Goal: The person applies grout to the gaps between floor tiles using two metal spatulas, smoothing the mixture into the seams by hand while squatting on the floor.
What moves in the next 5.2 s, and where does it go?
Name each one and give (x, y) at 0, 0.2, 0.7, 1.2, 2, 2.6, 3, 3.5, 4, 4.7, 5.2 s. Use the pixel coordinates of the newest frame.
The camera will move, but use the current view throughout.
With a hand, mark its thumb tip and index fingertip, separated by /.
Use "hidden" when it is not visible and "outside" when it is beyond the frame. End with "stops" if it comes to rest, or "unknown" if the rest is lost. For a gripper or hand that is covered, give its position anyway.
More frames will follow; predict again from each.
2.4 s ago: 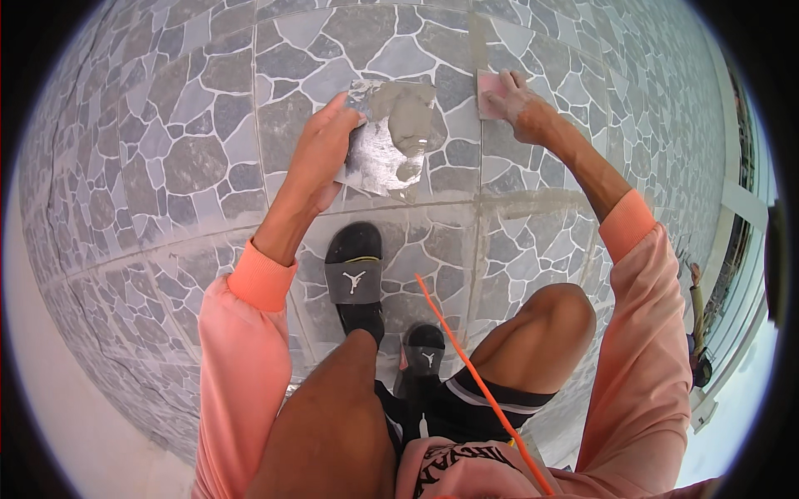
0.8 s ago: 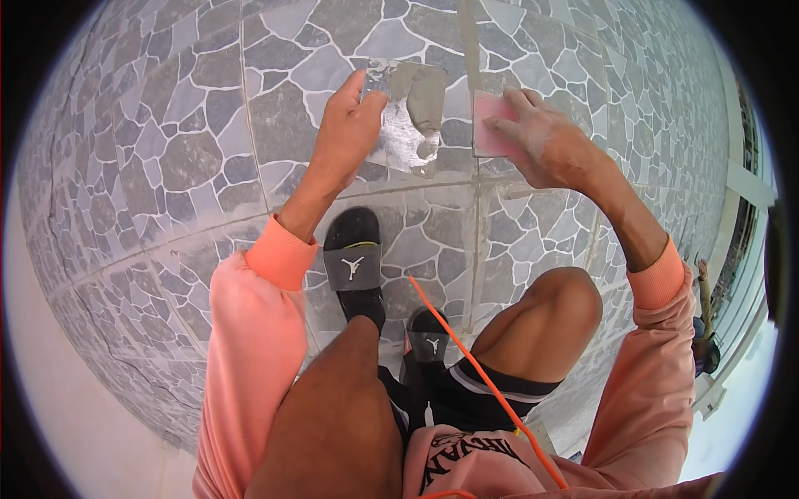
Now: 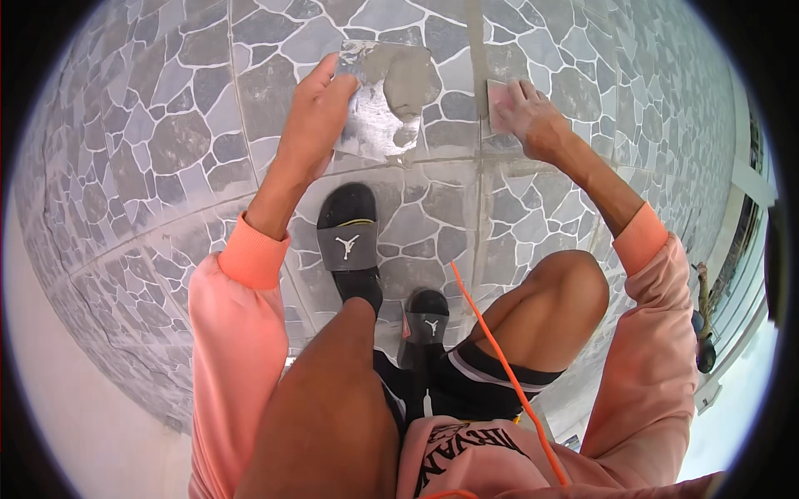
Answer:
wide metal spatula with grout: (383, 101) (388, 103) (389, 104) (382, 106) (368, 91) (418, 30) outside (645, 40) (600, 85) (574, 85) (562, 79)
small pink grout scraper: (504, 107) (501, 124) (495, 145) (504, 119) (468, 66) (516, 183) (623, 196) (638, 176) (603, 140) (622, 154) (614, 124)
left hand: (353, 80)/(367, 62) (354, 82)/(366, 66) (362, 85)/(368, 63) (353, 85)/(370, 66) (337, 72)/(334, 50) (395, 5)/outside outside (652, 16)/(653, 26) (602, 64)/(605, 65) (575, 62)/(554, 44) (562, 59)/(545, 42)
right hand: (520, 124)/(503, 106) (519, 140)/(500, 122) (514, 160)/(500, 144) (519, 138)/(509, 111) (465, 67)/(470, 63) (528, 168)/(522, 182) (655, 188)/(629, 192) (640, 185)/(639, 186) (605, 155)/(608, 155) (620, 155)/(621, 160) (617, 135)/(620, 139)

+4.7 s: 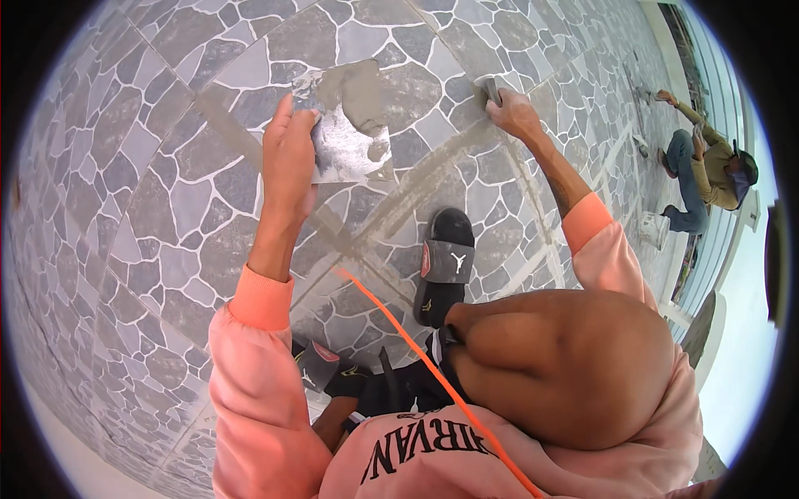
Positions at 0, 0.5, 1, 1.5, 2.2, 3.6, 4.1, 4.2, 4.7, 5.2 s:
wide metal spatula with grout: (346, 124) (334, 127) (357, 115) (350, 115) (340, 88) (310, 128) (320, 123) (322, 120) (320, 126) (318, 128)
small pink grout scraper: (492, 94) (459, 72) (469, 64) (471, 70) (410, 35) (421, 39) (443, 22) (425, 13) outside outside
left hand: (312, 115)/(300, 96) (306, 120)/(295, 102) (326, 112)/(313, 96) (323, 106)/(315, 91) (310, 83)/(320, 76) (278, 111)/(273, 101) (283, 107)/(277, 97) (289, 104)/(283, 94) (282, 112)/(280, 101) (279, 115)/(275, 106)
right hand: (490, 99)/(497, 99) (470, 81)/(478, 80) (472, 67)/(480, 65) (466, 74)/(475, 77) (430, 61)/(418, 31) (433, 37)/(440, 36) (444, 23)/(451, 21) (423, 22)/(432, 18) outside outside

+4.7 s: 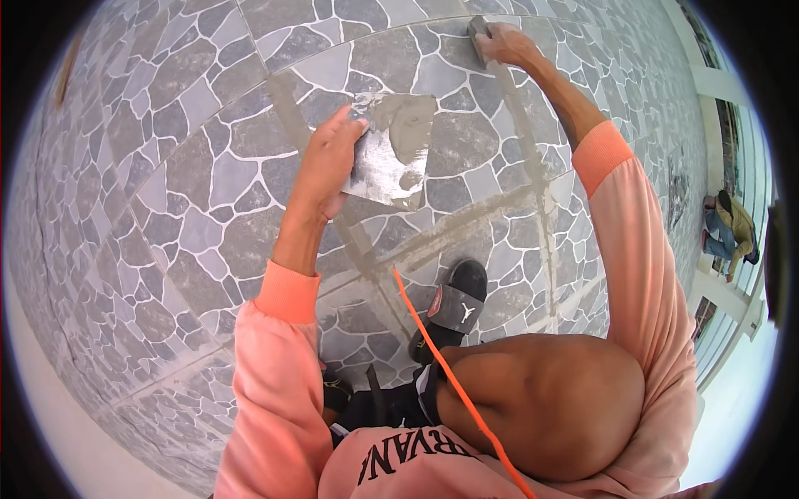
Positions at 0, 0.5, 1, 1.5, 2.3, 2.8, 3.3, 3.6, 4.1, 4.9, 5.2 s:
wide metal spatula with grout: (391, 148) (388, 150) (389, 148) (355, 148) (379, 145) (379, 144) (386, 135) (404, 130) (381, 147) (380, 141) (383, 139)
small pink grout scraper: (481, 39) (479, 5) (481, 3) (526, 101) (470, 10) (474, 25) (484, 42) (522, 103) (476, 25) (548, 199) (548, 179)
left hand: (362, 123)/(360, 110) (358, 124)/(353, 112) (359, 125)/(361, 110) (329, 125)/(326, 116) (347, 122)/(344, 107) (344, 122)/(347, 108) (356, 106)/(348, 95) (372, 101)/(367, 87) (351, 121)/(343, 112) (354, 113)/(360, 98) (355, 113)/(360, 99)
right hand: (482, 38)/(490, 40) (473, 14)/(483, 14) outside/(490, 5) (519, 98)/(528, 110) (464, 15)/(468, 12) (479, 29)/(476, 23) (502, 52)/(488, 42) (542, 107)/(526, 99) (493, 34)/(468, 26) (564, 215)/(545, 199) (554, 190)/(554, 178)

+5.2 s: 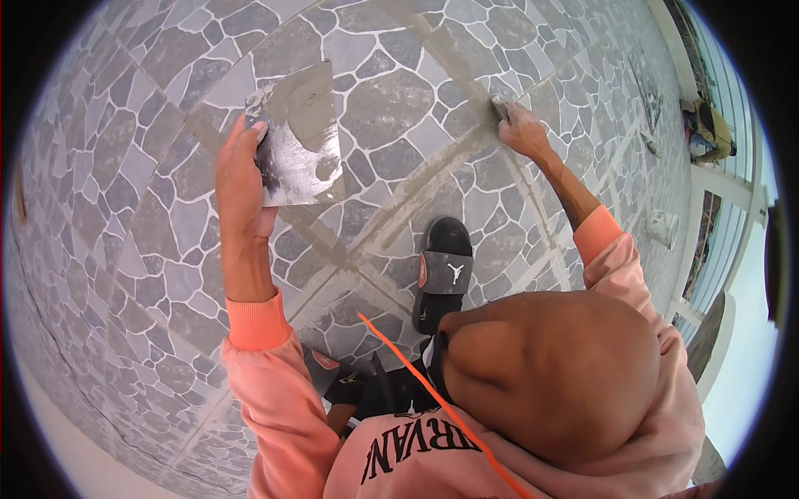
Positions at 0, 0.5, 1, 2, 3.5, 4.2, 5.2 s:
wide metal spatula with grout: (297, 137) (301, 134) (307, 133) (304, 133) (351, 121) (358, 126) (408, 137)
small pink grout scraper: (501, 111) (501, 96) (504, 112) (503, 103) (496, 180) (518, 190) (514, 107)
left hand: (256, 126)/(264, 109) (260, 123)/(268, 104) (270, 121)/(277, 101) (267, 120)/(276, 100) (337, 101)/(336, 89) (344, 103)/(324, 91) (395, 113)/(372, 97)
right hand: (510, 120)/(507, 108) (494, 109)/(497, 101) (497, 109)/(507, 109) (508, 110)/(509, 110) (535, 167)/(493, 152) (549, 179)/(515, 165) (521, 133)/(508, 114)

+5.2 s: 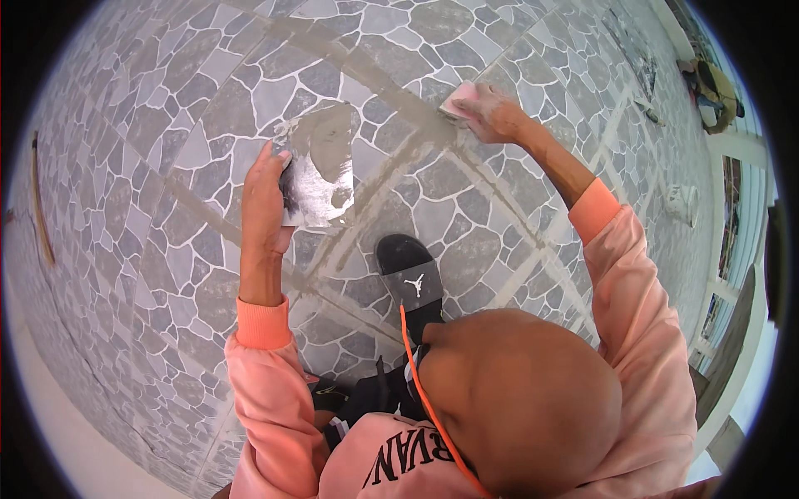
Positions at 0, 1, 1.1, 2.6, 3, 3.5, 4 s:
small pink grout scraper: (462, 102) (447, 117) (466, 108) (513, 53) (518, 51) (492, 61) (468, 92)
left hand: (285, 154)/(282, 140) (296, 150)/(299, 137) (292, 149)/(294, 136) (295, 170)/(293, 157) (293, 170)/(289, 161) (299, 161)/(295, 153) (294, 161)/(294, 147)
right hand: (475, 128)/(457, 112) (471, 143)/(445, 119) (479, 131)/(457, 108) (524, 66)/(511, 53) (523, 50)/(515, 42) (497, 67)/(496, 63) (473, 93)/(484, 98)

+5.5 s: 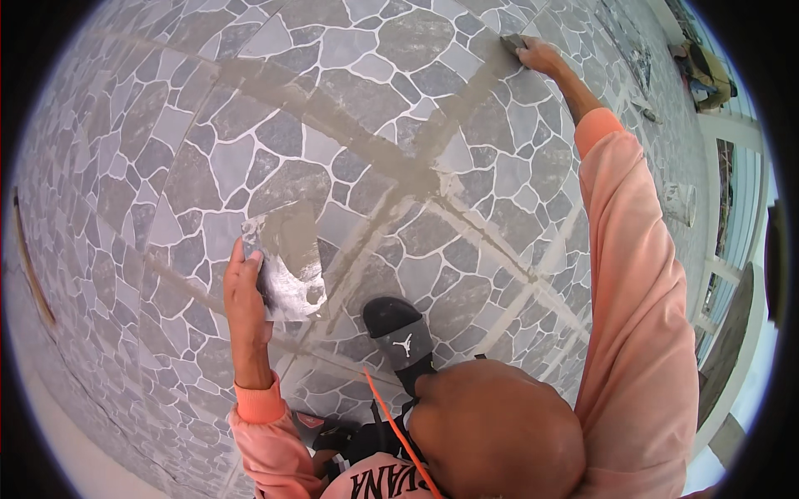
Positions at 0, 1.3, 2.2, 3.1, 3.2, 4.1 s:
wide metal spatula with grout: (286, 264) (277, 261) (292, 236) (334, 216) (345, 220) (349, 248)
small pink grout scraper: (514, 47) (519, 69) (547, 99) (448, 148) (407, 153) (402, 256)
left hand: (253, 256)/(251, 232) (244, 253)/(241, 234) (263, 225)/(259, 207) (300, 198)/(294, 183) (307, 198)/(304, 186) (310, 225)/(323, 213)
right hand: (517, 47)/(516, 41) (529, 80)/(526, 71) (558, 114)/(555, 106) (492, 156)/(463, 131) (456, 163)/(415, 142) (451, 264)/(410, 259)

